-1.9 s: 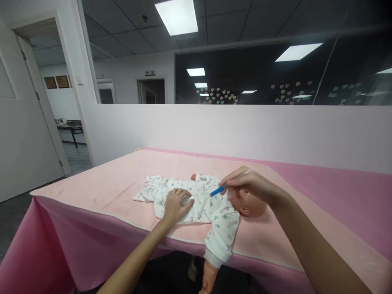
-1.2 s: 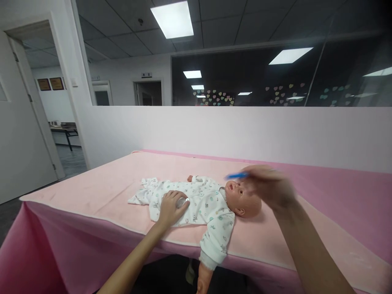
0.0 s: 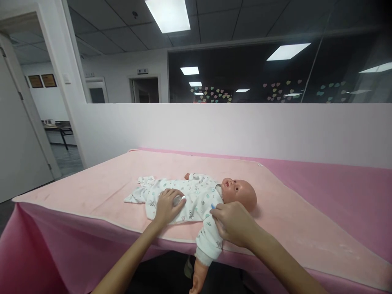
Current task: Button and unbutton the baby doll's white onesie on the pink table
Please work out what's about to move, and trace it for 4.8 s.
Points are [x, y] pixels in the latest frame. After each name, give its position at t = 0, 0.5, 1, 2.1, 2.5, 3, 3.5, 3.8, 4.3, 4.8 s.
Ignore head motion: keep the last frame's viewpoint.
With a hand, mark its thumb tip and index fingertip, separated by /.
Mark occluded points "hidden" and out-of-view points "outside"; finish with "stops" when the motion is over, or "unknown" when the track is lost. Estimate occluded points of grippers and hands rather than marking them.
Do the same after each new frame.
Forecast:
thin pen-like stick with blue cap: [216, 209] [247, 149] [220, 197] [257, 228] stops
left hand: [184, 199]/[184, 200] [184, 200]/[184, 200] [184, 199]/[185, 199] [213, 194]/[216, 192] [211, 193]/[215, 192] [207, 191]/[209, 187] stops
right hand: [222, 202]/[216, 214] [232, 159]/[222, 169] [222, 194]/[218, 197] [267, 220]/[271, 222] [269, 219]/[274, 224] [206, 185]/[200, 185] [214, 193]/[209, 187] stops

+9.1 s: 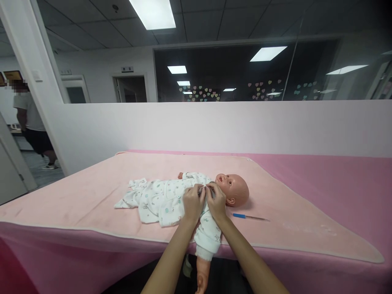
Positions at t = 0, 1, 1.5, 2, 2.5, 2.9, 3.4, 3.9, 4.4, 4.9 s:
left hand: [204, 189]/[204, 189] [190, 190]/[194, 190] [194, 191]/[195, 190] [191, 192]/[193, 193] [193, 194]/[195, 190] [193, 191]/[193, 189] [178, 191]/[180, 184] [176, 198]/[179, 198] stops

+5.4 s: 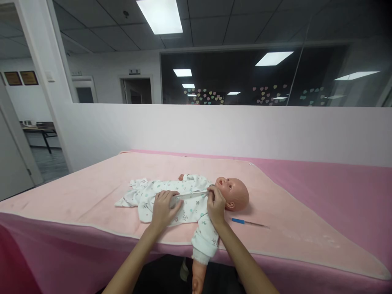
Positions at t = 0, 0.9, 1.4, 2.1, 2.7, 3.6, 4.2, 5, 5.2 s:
thin pen-like stick with blue cap: [249, 222] [249, 222] [249, 222] [208, 182] hidden hidden hidden hidden hidden
left hand: [180, 200]/[180, 196] [162, 189]/[167, 186] [206, 192]/[208, 190] [201, 164]/[198, 166] [184, 175]/[190, 171] [194, 177]/[190, 179] stops
right hand: [212, 193]/[207, 191] [216, 202]/[207, 197] [257, 224]/[252, 223] [214, 180]/[208, 174] [201, 166]/[204, 161] [234, 181]/[225, 184] [237, 183]/[228, 184] stops

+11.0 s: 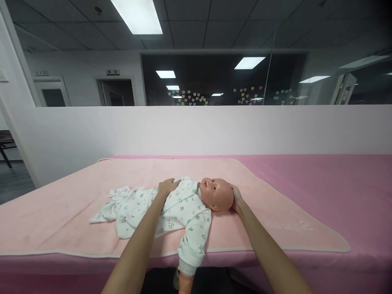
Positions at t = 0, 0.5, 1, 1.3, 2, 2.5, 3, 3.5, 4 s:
left hand: [181, 180]/[177, 184] [181, 180]/[177, 184] [181, 180]/[177, 185] [181, 180]/[177, 184] [179, 179]/[176, 174] [196, 192]/[196, 189] [180, 177]/[183, 176] [181, 177]/[183, 176] [193, 188]/[195, 189]
right hand: [223, 183]/[214, 184] [226, 181]/[216, 183] [225, 182]/[217, 183] [226, 181]/[219, 183] [223, 182]/[213, 184] [224, 183]/[215, 183] [212, 179]/[209, 183] [186, 184]/[182, 184] [218, 178]/[215, 181]

